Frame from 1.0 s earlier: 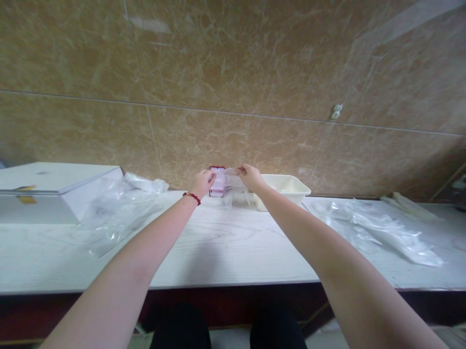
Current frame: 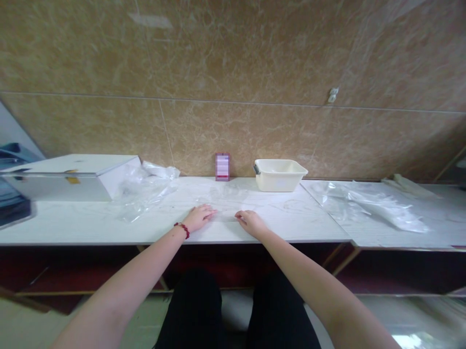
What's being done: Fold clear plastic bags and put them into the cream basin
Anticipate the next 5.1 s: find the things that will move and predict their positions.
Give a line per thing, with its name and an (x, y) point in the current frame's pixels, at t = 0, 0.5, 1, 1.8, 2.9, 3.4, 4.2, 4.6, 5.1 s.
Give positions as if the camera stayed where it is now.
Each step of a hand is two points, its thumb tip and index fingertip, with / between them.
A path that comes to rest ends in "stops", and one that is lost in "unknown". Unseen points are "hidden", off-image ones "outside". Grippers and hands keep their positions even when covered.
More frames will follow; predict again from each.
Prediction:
left hand: (213, 217)/(217, 212) (227, 242)/(227, 220) (228, 247)/(231, 222) (218, 242)/(232, 223) (220, 223)/(225, 208) (222, 202)/(225, 194) (202, 197)/(200, 198) (205, 194)/(204, 194) (209, 204)/(210, 197)
right hand: (239, 219)/(235, 217) (238, 231)/(237, 223) (237, 233)/(236, 222) (235, 222)/(229, 213) (231, 184)/(231, 180) (224, 206)/(227, 196) (222, 206)/(223, 197) (217, 208)/(211, 206) (218, 198)/(216, 192)

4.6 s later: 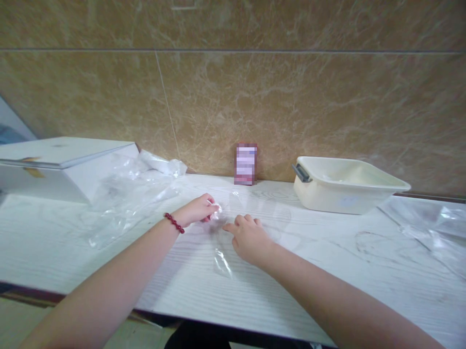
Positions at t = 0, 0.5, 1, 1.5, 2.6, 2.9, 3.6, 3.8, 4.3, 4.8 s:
clear plastic bag: (244, 229) (243, 231) (245, 232) (245, 232) (244, 232) (244, 232) (253, 230) (261, 230) stops
left hand: (218, 208)/(216, 207) (222, 226)/(226, 213) (223, 222)/(225, 217) (222, 230)/(229, 220) (221, 239)/(231, 221) (221, 239)/(230, 221) (238, 218)/(240, 215) (268, 237)/(270, 226) (279, 242)/(278, 225) (271, 207)/(270, 201)
right hand: (236, 237)/(226, 230) (240, 220)/(236, 208) (244, 222)/(238, 223) (251, 225)/(243, 226) (250, 232)/(247, 224) (256, 227)/(253, 220) (289, 214)/(293, 214) (291, 212)/(292, 217) (287, 204)/(285, 209) (273, 208)/(273, 210)

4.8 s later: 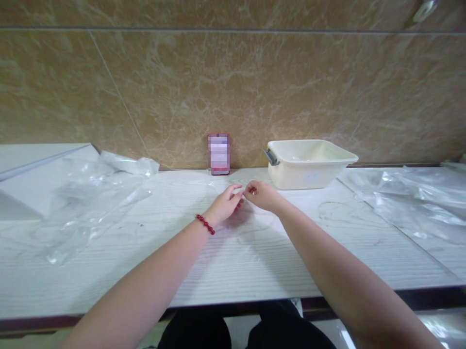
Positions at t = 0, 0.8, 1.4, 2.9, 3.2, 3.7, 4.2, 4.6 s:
clear plastic bag: (233, 215) (233, 216) (233, 215) (234, 214) (234, 215) (228, 214) (224, 219) (222, 206)
left hand: (242, 193)/(243, 188) (235, 203)/(238, 196) (236, 201)/(237, 196) (251, 232)/(248, 206) (237, 219)/(237, 201) (216, 193)/(224, 188) (210, 186)/(215, 184) (197, 208)/(218, 193)
right hand: (245, 193)/(246, 195) (251, 209)/(246, 201) (251, 212)/(247, 203) (256, 192)/(250, 187) (249, 210)/(247, 200) (243, 216)/(241, 208) (249, 247)/(248, 251) (248, 204)/(246, 206)

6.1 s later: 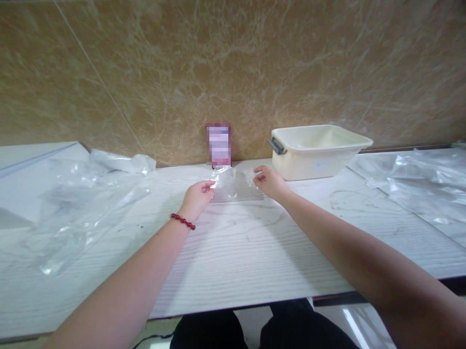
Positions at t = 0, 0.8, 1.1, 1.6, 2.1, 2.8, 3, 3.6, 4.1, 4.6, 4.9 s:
right hand: (255, 180)/(254, 173) (252, 194)/(254, 190) (251, 187)/(255, 190) (252, 185)/(256, 190) (250, 186)/(252, 189) (253, 186)/(254, 189) (253, 182)/(255, 184) (252, 182)/(253, 178) (250, 180)/(253, 173) (252, 185)/(249, 180) (248, 189)/(246, 184)

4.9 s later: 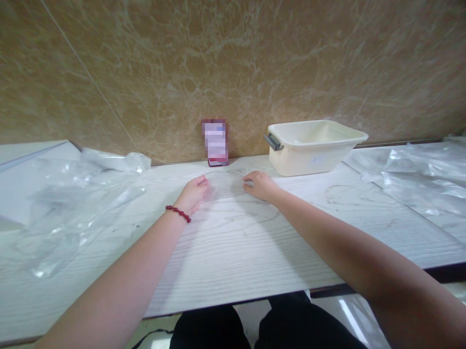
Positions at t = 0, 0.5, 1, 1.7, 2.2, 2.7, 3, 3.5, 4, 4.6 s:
left hand: (210, 186)/(209, 176) (194, 180)/(190, 169) (194, 176)/(190, 169) (199, 170)/(195, 165) (205, 170)/(203, 166) (210, 175)/(206, 167) (208, 171)/(207, 170) (202, 169)/(202, 169) (202, 171)/(200, 168) (197, 169)/(196, 167)

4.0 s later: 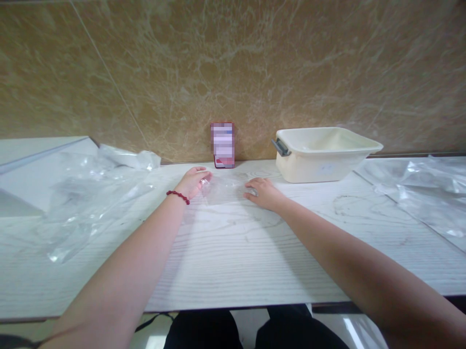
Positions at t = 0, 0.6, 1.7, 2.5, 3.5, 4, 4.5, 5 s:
clear plastic bag: (228, 189) (227, 188) (226, 189) (227, 189) (237, 186) stops
left hand: (208, 172)/(206, 169) (204, 170)/(203, 168) (202, 174)/(201, 170) (210, 179)/(208, 174) (239, 193)/(235, 182) (238, 193)/(231, 181) unknown
right hand: (245, 194)/(245, 187) (245, 195)/(245, 187) (244, 194)/(245, 187) (243, 193)/(244, 186) (243, 192)/(246, 184) (249, 196)/(250, 199) unknown

